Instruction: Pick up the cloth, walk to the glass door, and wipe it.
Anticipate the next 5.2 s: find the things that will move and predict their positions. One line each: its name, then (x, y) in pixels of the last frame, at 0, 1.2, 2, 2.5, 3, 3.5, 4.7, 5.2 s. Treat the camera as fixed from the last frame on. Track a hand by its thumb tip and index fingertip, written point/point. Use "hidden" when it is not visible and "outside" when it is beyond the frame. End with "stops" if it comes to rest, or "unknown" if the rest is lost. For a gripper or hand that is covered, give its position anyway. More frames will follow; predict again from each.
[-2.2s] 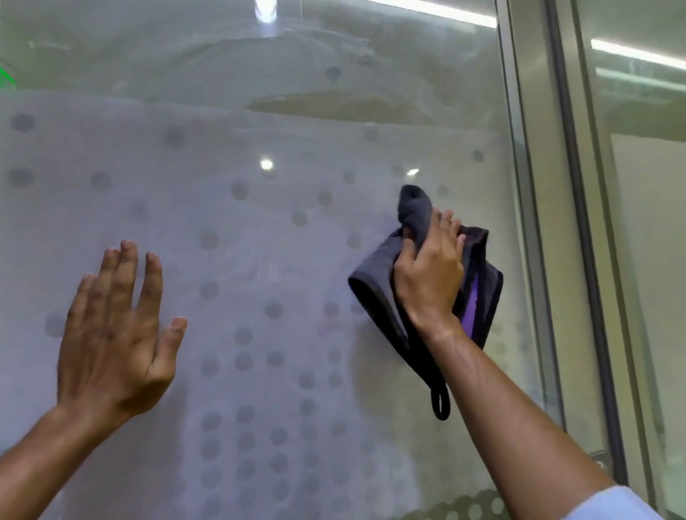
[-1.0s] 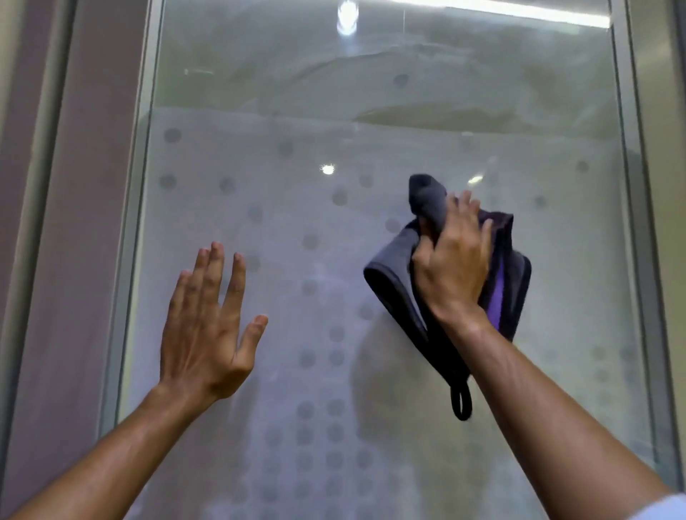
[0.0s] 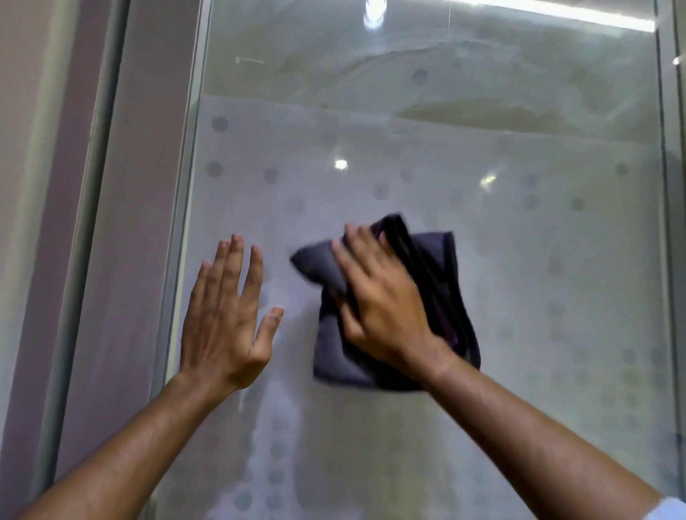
gray and purple cloth: (388, 309) (365, 336) (362, 348) (351, 362) (349, 368) (403, 445) outside hidden
left hand: (277, 308)/(252, 246) (266, 310)/(245, 257) (309, 285)/(299, 268) (309, 286)/(298, 266) (314, 286)/(306, 266) (353, 347)/(348, 323) outside outside
right hand: (351, 303)/(347, 253) (337, 306)/(341, 257) (402, 262)/(397, 245) (409, 291)/(427, 297) (416, 320)/(430, 313) (471, 377)/(476, 363) outside unknown

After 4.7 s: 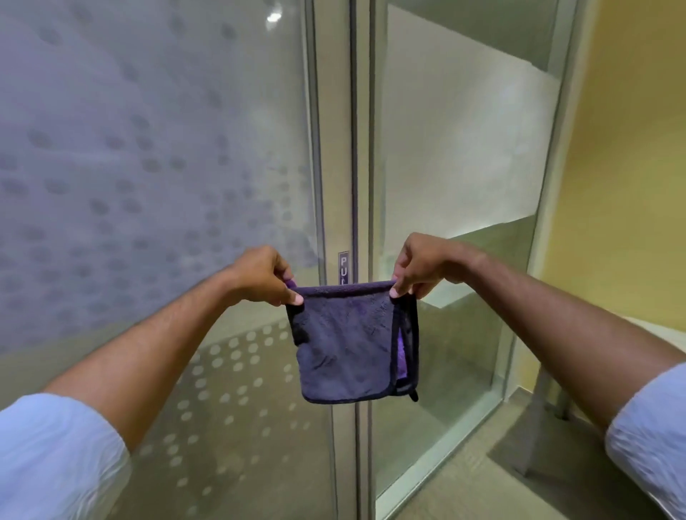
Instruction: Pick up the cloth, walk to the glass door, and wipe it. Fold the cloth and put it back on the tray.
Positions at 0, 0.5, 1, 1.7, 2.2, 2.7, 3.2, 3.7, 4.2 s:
gray and purple cloth: (354, 343) (502, 351) (598, 352) (623, 334) (681, 321) (679, 313) (669, 290) (685, 275) outside
left hand: (299, 304)/(289, 295) (454, 303)/(445, 294) (546, 303)/(540, 293) (588, 293)/(584, 286) (640, 290)/(636, 285) (644, 284)/(641, 278) (647, 269)/(650, 265) outside outside
right hand: (395, 296)/(401, 290) (556, 313)/(561, 309) (664, 325)/(668, 319) outside outside outside outside/(683, 280) outside outside

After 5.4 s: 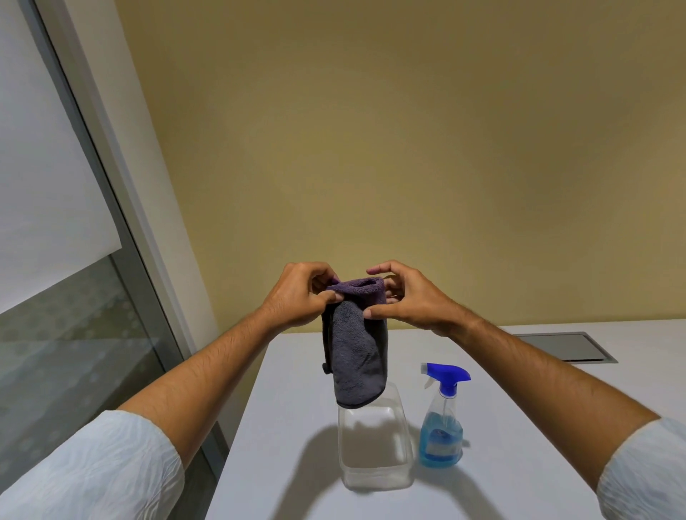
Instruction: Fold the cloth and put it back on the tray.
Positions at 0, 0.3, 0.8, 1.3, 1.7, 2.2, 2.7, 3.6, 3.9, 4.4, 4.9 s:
gray and purple cloth: (357, 341) (351, 320) (351, 323) (357, 345) (359, 355) (363, 365) (356, 373) (371, 398) stops
left hand: (338, 296)/(338, 289) (322, 279)/(321, 273) (298, 300)/(298, 293) (317, 339)/(315, 322) (315, 345)/(313, 337) (318, 353)/(319, 349) (332, 364)/(330, 366) (351, 394)/(353, 395) (354, 391)/(352, 391) (369, 407)/(354, 371) (376, 431)/(361, 390)
right hand: (367, 317)/(368, 277) (383, 344)/(377, 321) (387, 336)/(386, 328) (387, 332)/(385, 326) (386, 336)/(387, 326) (385, 347)/(390, 339) (374, 358)/(382, 358) (383, 388)/(390, 388) (382, 390)/(391, 387) (370, 397)/(389, 367) (372, 430)/(391, 402)

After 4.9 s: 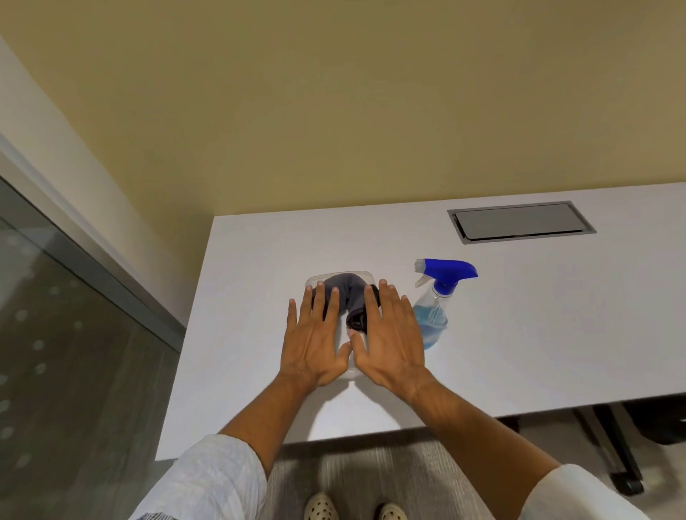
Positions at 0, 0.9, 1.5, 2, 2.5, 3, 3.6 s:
blue spray bottle: (434, 306) (434, 306) (425, 308) (428, 271) (363, 284) (349, 322) (349, 329)
left hand: (353, 336)/(333, 288) (431, 340)/(410, 303) (417, 328)/(406, 308) (417, 294)/(405, 272) (354, 312)/(345, 286) (338, 345)/(334, 324) (340, 353)/(333, 328)
right hand: (348, 335)/(370, 299) (446, 335)/(453, 305) (438, 328)/(438, 306) (442, 296)/(443, 270) (381, 310)/(380, 283) (366, 342)/(364, 317) (366, 353)/(365, 327)

